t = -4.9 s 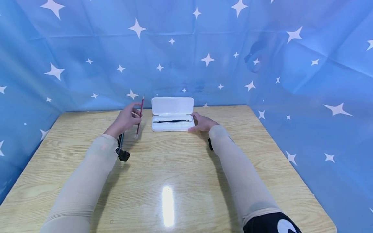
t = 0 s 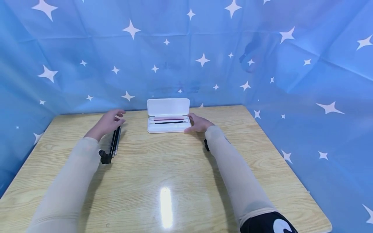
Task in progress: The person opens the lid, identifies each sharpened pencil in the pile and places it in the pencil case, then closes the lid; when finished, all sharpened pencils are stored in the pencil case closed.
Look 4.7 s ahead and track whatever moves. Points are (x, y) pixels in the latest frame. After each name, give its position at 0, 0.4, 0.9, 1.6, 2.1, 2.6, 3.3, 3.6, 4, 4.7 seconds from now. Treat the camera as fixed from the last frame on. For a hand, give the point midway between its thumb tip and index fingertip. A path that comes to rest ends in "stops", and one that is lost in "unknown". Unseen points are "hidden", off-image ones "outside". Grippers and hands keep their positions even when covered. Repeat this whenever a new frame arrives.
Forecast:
green pencil: (118, 141) (118, 141) (119, 142) (130, 143) (130, 143) (133, 144) (133, 139) (133, 134) (137, 124) (142, 112)
left hand: (130, 116) (129, 119) (131, 121) (137, 125) (139, 137) (141, 140) (142, 134) (141, 128) (143, 119) (146, 110)

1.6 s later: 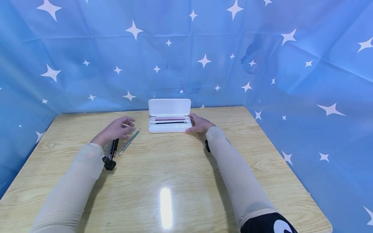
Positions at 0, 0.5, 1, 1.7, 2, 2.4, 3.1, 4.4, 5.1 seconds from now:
green pencil: (130, 142) (130, 142) (135, 143) (134, 139) (135, 133) (138, 124) (143, 112) (155, 108) (157, 110)
left hand: (139, 124) (141, 137) (142, 140) (143, 134) (143, 128) (145, 119) (148, 109) (159, 105) (162, 108)

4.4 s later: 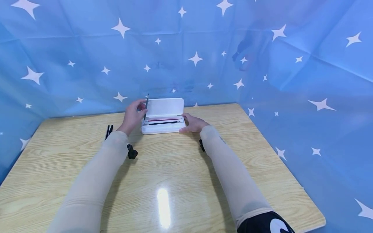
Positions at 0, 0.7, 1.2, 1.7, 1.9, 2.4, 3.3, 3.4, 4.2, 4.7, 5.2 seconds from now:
green pencil: (146, 109) (148, 110) (155, 112) (162, 122) stops
left hand: (151, 106) (154, 109) (159, 113) (160, 115) (160, 114) (147, 111) (117, 113) (116, 114) (114, 122) (113, 122) (123, 114)

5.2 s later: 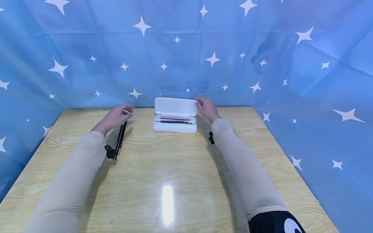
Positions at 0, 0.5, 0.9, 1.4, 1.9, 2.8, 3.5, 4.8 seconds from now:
white pencil case: (175, 116) (175, 117) (175, 118) (175, 120) (175, 121) stops
left hand: (138, 111) (152, 107) (159, 101) (161, 106) (161, 111) (163, 119) (164, 122) (164, 124)
right hand: (199, 102) (200, 104) (200, 106) (197, 110) (197, 112) (198, 117) (197, 122) (196, 124)

